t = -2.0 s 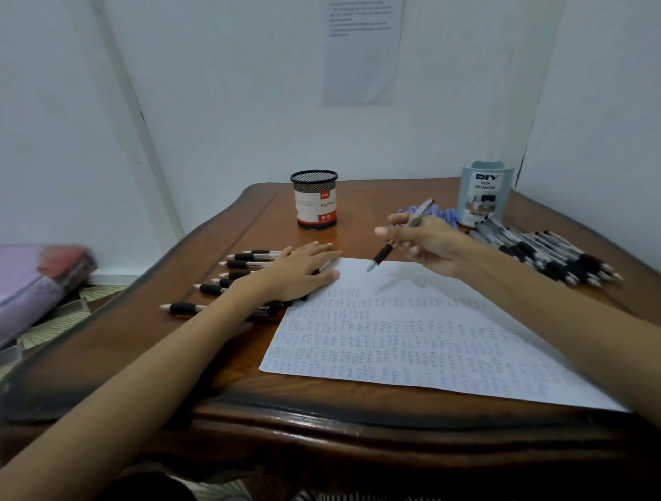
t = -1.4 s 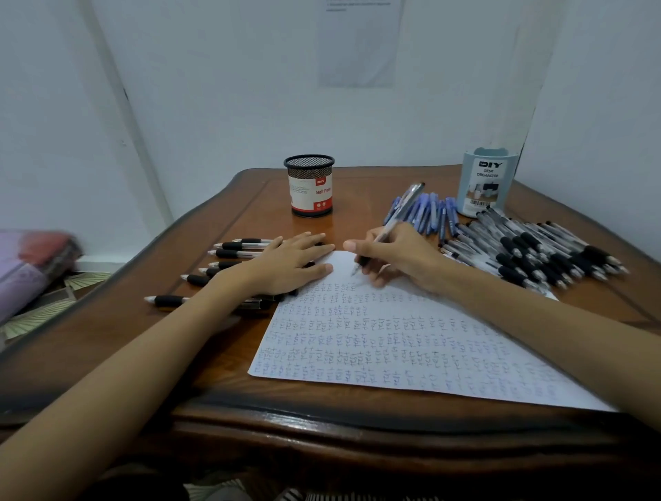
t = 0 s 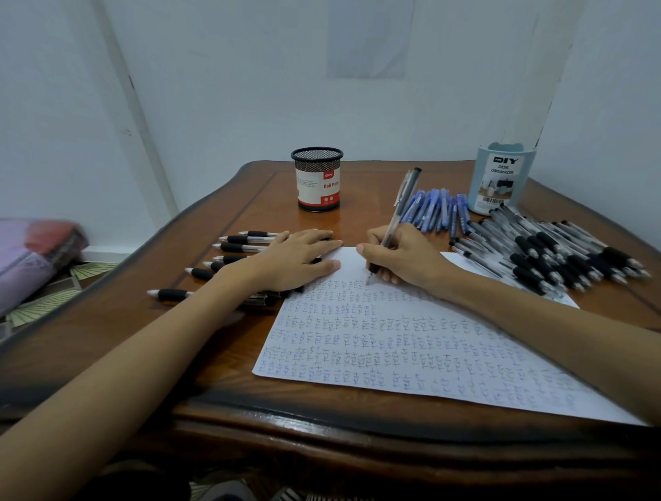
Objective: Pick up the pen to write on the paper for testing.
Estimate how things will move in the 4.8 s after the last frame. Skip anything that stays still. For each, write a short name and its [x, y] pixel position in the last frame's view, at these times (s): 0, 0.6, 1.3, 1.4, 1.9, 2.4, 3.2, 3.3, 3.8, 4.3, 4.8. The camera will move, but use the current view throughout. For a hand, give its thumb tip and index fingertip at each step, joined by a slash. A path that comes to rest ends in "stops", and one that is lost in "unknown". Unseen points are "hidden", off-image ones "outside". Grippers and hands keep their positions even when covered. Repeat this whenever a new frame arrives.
clear pen with black grip: [393, 224] [395, 221] [401, 240] [399, 241] [396, 243] [477, 217] [515, 236] hidden hidden hidden hidden
clear pen with black grip: [268, 233] [268, 233] [268, 233] [268, 233] [268, 233] [268, 233] [268, 233] [268, 233] [278, 236] [303, 212] [411, 210]
left hand: [340, 261]/[344, 239] [339, 260]/[344, 238] [339, 261]/[344, 238] [338, 260]/[344, 238] [338, 260]/[343, 238] [356, 263]/[367, 237] [430, 247]/[431, 214] [386, 233]/[393, 206] [236, 234]/[237, 220] [245, 239]/[249, 230] [318, 238]/[332, 222]
right hand: [357, 246]/[381, 261] [362, 244]/[381, 259] [390, 197]/[364, 221] [380, 208]/[359, 232] [374, 214]/[352, 220] [445, 199]/[441, 194] [486, 211]/[481, 208] [441, 213]/[433, 214] [275, 231]/[280, 228] [283, 211]/[287, 212] [402, 211]/[395, 205]

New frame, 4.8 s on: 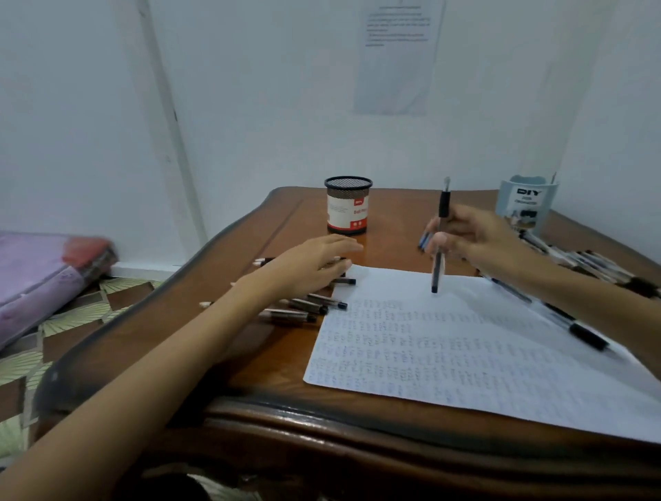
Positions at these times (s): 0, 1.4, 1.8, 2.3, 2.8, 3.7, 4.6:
clear pen with black grip: [441, 236] [457, 240] [456, 261] [455, 257] [460, 255] [437, 256] [438, 255]
left hand: [353, 259]/[366, 245] [383, 276]/[393, 263] stops
right hand: [434, 237]/[428, 231] [448, 239]/[455, 169] [450, 258]/[434, 208] [450, 239]/[440, 222] [432, 239]/[422, 256] [399, 273]/[426, 283] [401, 268]/[425, 279]

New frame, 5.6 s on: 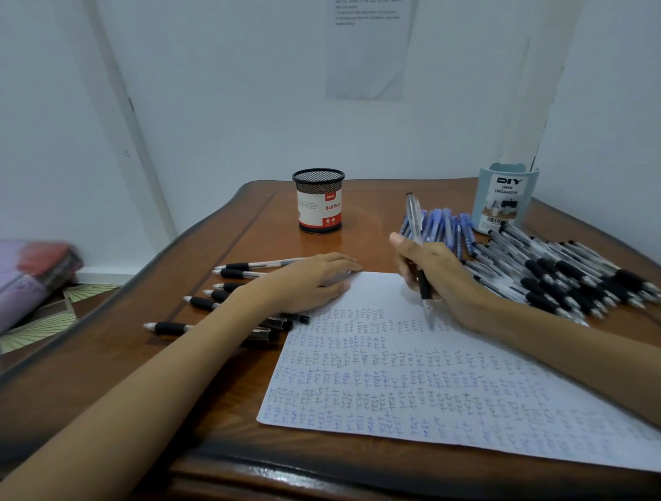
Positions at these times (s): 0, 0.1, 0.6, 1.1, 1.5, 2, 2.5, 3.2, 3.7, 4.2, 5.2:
clear pen with black grip: [419, 258] [422, 265] [415, 277] [486, 226] [520, 243] hidden hidden hidden hidden hidden hidden
clear pen with black grip: [244, 287] [244, 287] [244, 287] [244, 287] [244, 287] [244, 287] [273, 287] [421, 230] [431, 276] [444, 254] [427, 250]
left hand: [352, 282]/[365, 265] [352, 282]/[366, 266] [352, 281]/[366, 265] [350, 281]/[366, 264] [352, 282]/[368, 264] [320, 251]/[327, 234] [217, 282]/[226, 266] [335, 261]/[341, 236] [370, 282]/[374, 262] stops
right hand: [386, 233]/[403, 271] [387, 241]/[393, 250] [391, 240]/[374, 264] [463, 217]/[470, 212] [494, 228]/[515, 226] [423, 214]/[423, 213] [275, 297]/[277, 284] [425, 193]/[420, 210] [419, 235]/[410, 223] [415, 244]/[425, 247] [380, 270]/[411, 285]

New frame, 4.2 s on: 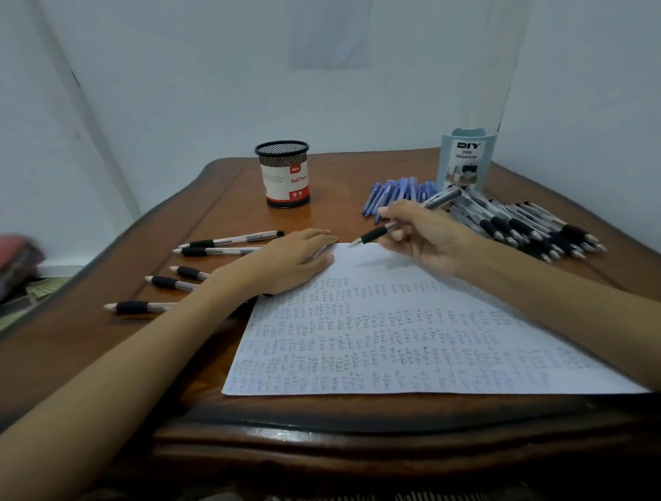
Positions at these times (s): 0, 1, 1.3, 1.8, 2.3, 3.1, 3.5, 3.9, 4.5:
clear pen with black grip: [405, 218] [388, 215] [383, 215] [384, 234] [378, 240] [373, 222] [393, 219] stops
right hand: [377, 210]/[386, 212] [344, 237]/[373, 249] [336, 230]/[366, 246] [367, 213]/[376, 175] [360, 213]/[358, 182] [352, 221]/[345, 232] [341, 235]/[365, 247] [342, 242]/[372, 253] [346, 238]/[376, 249]

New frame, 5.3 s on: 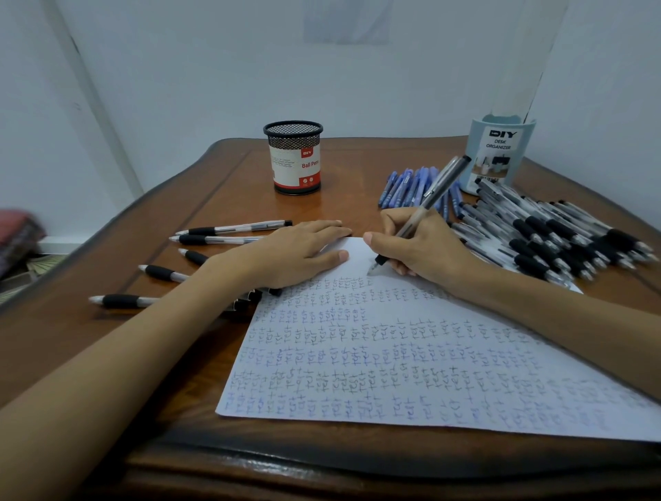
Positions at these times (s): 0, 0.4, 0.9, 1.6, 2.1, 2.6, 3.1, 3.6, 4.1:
clear pen with black grip: [419, 215] [418, 213] [419, 223] [411, 234] [420, 221] [520, 198] hidden hidden hidden
left hand: [350, 252]/[354, 225] [350, 252]/[352, 224] [350, 252]/[355, 225] [350, 253]/[356, 226] [355, 250]/[362, 226] [465, 214]/[463, 190] [445, 211]/[438, 187] [239, 225]/[238, 198] [210, 255]/[215, 238]
right hand: [363, 233]/[395, 247] [357, 230]/[393, 245] [401, 176]/[372, 209] [384, 200]/[366, 221] [390, 198]/[381, 205] [501, 171]/[512, 169] [481, 194]/[493, 160] [272, 224]/[276, 203] [261, 223]/[256, 215]

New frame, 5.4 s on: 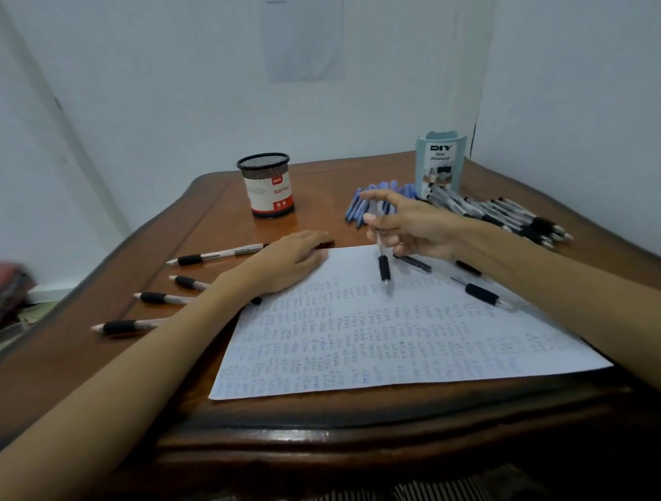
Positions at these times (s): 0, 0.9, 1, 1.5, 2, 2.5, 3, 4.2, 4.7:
clear pen with black grip: [380, 246] [367, 221] [393, 224] [371, 225] [372, 226] [371, 227] [373, 224] [376, 237] [369, 239]
left hand: [327, 251]/[334, 234] [323, 257]/[321, 235] stops
right hand: [360, 222]/[353, 197] [349, 209]/[340, 222] [342, 218]/[359, 232] [330, 240]/[364, 252] [335, 243]/[361, 254] [336, 244]/[361, 253] [337, 238]/[360, 252] [357, 209]/[340, 224] [347, 219]/[333, 210]

